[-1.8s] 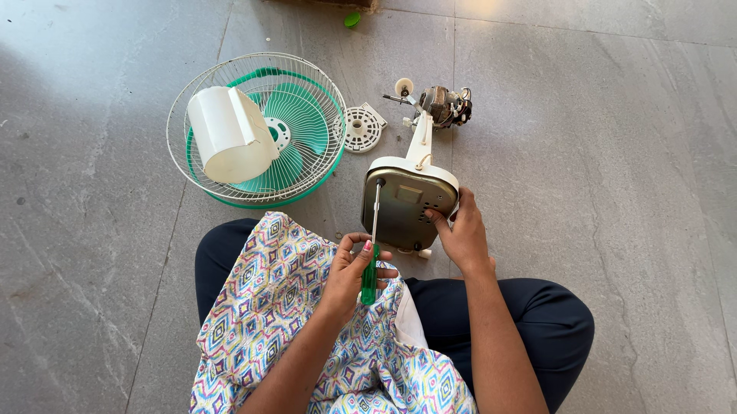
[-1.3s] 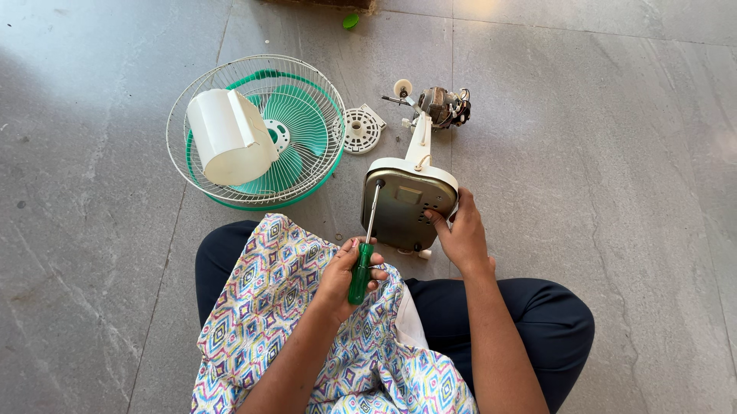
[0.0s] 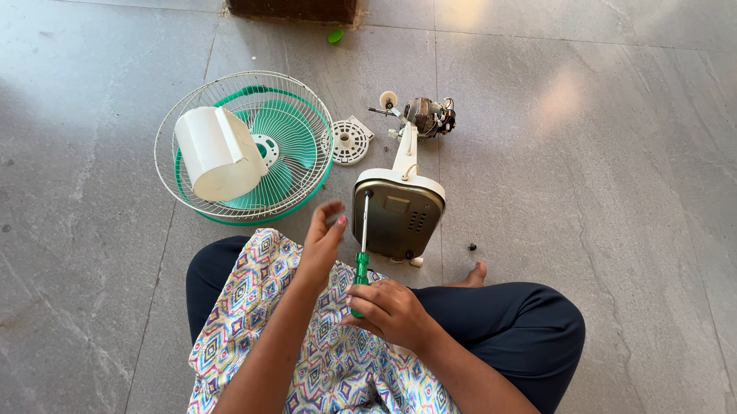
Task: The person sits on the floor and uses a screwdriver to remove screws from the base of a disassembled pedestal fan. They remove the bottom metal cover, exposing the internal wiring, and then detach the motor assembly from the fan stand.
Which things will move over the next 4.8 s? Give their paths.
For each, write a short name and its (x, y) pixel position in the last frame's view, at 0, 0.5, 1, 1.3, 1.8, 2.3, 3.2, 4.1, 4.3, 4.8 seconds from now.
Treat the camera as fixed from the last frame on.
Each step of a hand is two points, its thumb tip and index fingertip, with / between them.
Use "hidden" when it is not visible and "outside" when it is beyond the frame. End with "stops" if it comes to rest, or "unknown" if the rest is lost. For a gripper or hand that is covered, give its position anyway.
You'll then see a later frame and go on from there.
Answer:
green-handled screwdriver: (363, 255) (364, 250) (372, 248) (378, 243) (382, 242) (383, 242) (391, 263) (387, 261) stops
left hand: (342, 219)/(340, 202) (357, 215)/(355, 189) (361, 218)/(357, 189) (364, 222)/(363, 190) (367, 223)/(366, 192) (369, 225)/(369, 195) (373, 228)/(371, 199) stops
right hand: (343, 328)/(351, 304) (351, 314)/(341, 304) (351, 313)/(362, 302) (372, 291)/(372, 289) (377, 293)/(378, 284) (380, 303)/(374, 296) (397, 283)/(397, 265) (392, 281)/(391, 262) (392, 281)/(390, 263) (380, 281)/(394, 258)

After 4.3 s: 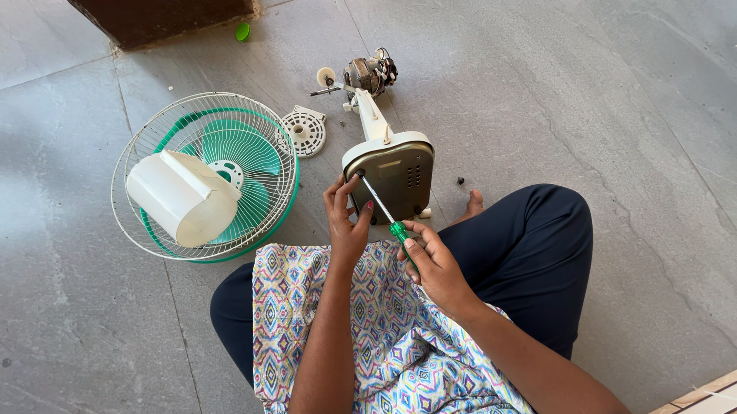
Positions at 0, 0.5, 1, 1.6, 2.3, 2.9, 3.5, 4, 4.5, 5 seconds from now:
right hand: (410, 243)/(400, 227) (400, 247)/(403, 221) (403, 243)/(410, 212) (413, 236)/(415, 206) (408, 236)/(399, 229) (406, 236)/(398, 229) (411, 234)/(407, 214) (405, 227)/(416, 203) (410, 233)/(410, 207) (406, 234)/(411, 215)

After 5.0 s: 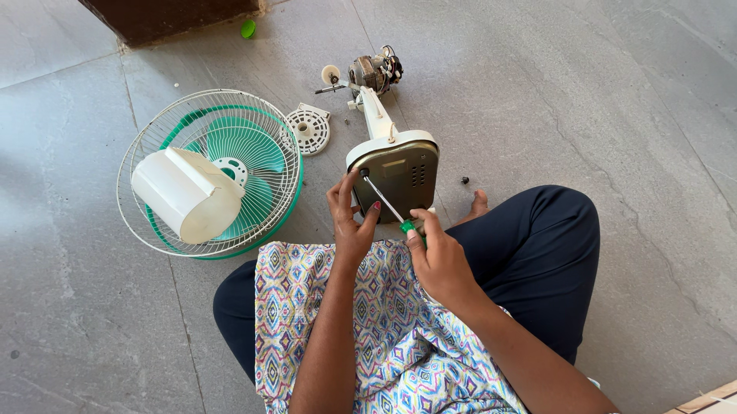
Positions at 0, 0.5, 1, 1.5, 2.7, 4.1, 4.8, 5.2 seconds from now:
green-handled screwdriver: (404, 224) (405, 224) (410, 219) (462, 158) stops
left hand: (376, 206)/(356, 171) (376, 205)/(360, 174) (375, 204)/(357, 178) (371, 195)/(367, 176) (370, 178)/(359, 169) stops
right hand: (410, 233)/(416, 214) (410, 236)/(411, 220) (418, 236)/(411, 215) (464, 174)/(468, 158) stops

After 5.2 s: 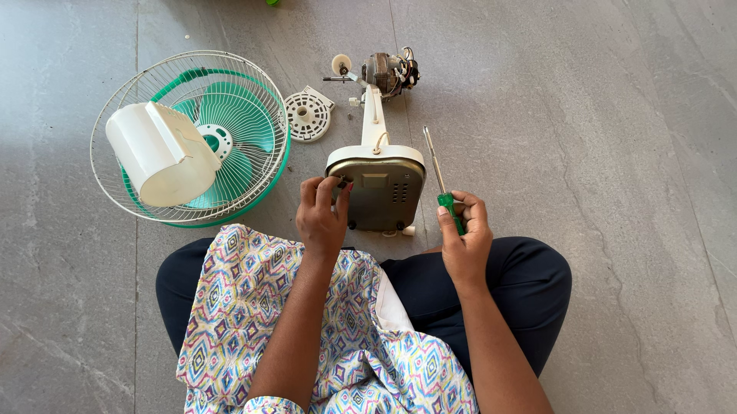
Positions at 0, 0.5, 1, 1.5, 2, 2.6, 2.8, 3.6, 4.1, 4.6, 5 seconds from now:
green-handled screwdriver: (443, 193) (555, 186) (546, 186) (541, 185) (531, 182) (427, 167) (425, 172) (428, 186) (430, 195) (434, 189) (442, 184)
white fan stand with base and motor: (375, 149) (375, 149) (375, 149) (375, 149) (375, 149) (371, 148) (369, 150) (373, 150) (382, 152) (387, 156) (392, 163)
black rubber foot with screw: (343, 182) (441, 240) (441, 230) (441, 223) (441, 217) stops
left hand: (346, 187)/(335, 181) (447, 245)/(442, 235) (458, 219)/(450, 209) (457, 218)/(449, 213) (392, 229)/(385, 210) (341, 194)/(341, 182) (341, 193)/(342, 184) (350, 187)/(326, 166) (366, 197)/(337, 167) (380, 204)/(350, 169) (391, 211)/(360, 174)
right hand: (441, 209)/(450, 197) (551, 202)/(555, 194) (549, 201)/(546, 196) (545, 198)/(543, 193) (514, 195)/(520, 193) (407, 182)/(418, 171) (407, 186)/(414, 178) (411, 192)/(412, 194) (428, 190)/(415, 198) (429, 191)/(418, 196) (433, 187)/(430, 187)

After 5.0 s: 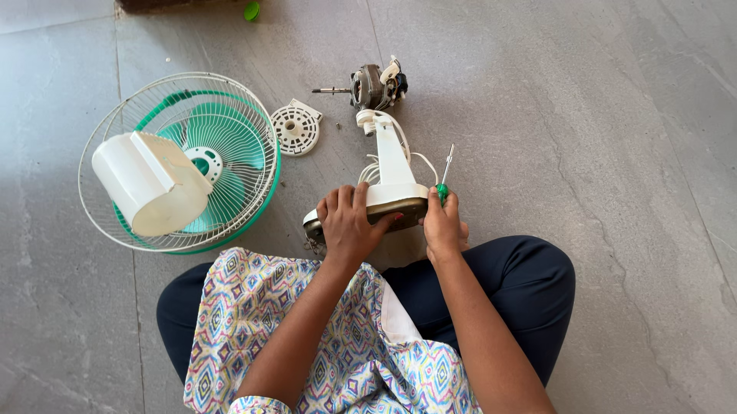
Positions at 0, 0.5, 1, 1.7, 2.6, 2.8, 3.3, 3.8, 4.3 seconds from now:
green-handled screwdriver: (442, 186) (446, 187) (413, 233) (362, 277) (374, 263) (383, 259) (404, 264) (405, 267) (393, 268)
left hand: (395, 219)/(363, 185) (342, 235)/(309, 210) (341, 226)/(319, 211) (339, 223)/(323, 206) (334, 208)/(324, 184) (344, 204)/(338, 175) (381, 200)/(386, 168) (379, 205)/(375, 175) (349, 223)/(346, 192)
right hand: (434, 191)/(431, 190) (434, 192)/(436, 191) (410, 246)/(414, 228) (362, 286)/(366, 276) (375, 278)/(372, 264) (386, 274)/(380, 259) (407, 277)/(395, 264) (409, 279)/(395, 267) (391, 285)/(393, 267)

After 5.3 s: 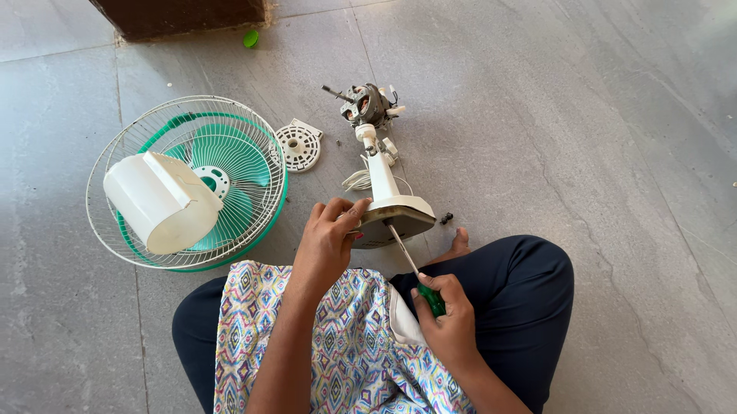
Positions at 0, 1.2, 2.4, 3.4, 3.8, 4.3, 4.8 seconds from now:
green-handled screwdriver: (419, 279) (424, 298) (427, 306) (439, 301) (435, 312) stops
white fan stand with base and motor: (382, 186) (383, 190) (375, 194) (369, 191) (370, 197) (367, 197) (364, 200)
left hand: (356, 232)/(370, 200) (403, 248)/(391, 206) (397, 248)/(394, 209) (383, 247)/(387, 219) (383, 249)/(390, 222) (390, 246)/(394, 220) (399, 254)/(398, 223)
right hand: (416, 292)/(422, 285) (422, 307)/(431, 305) (413, 316)/(424, 307) (435, 311)/(443, 289) (438, 320)/(435, 306) (433, 319)/(434, 309) (438, 318)/(426, 309)

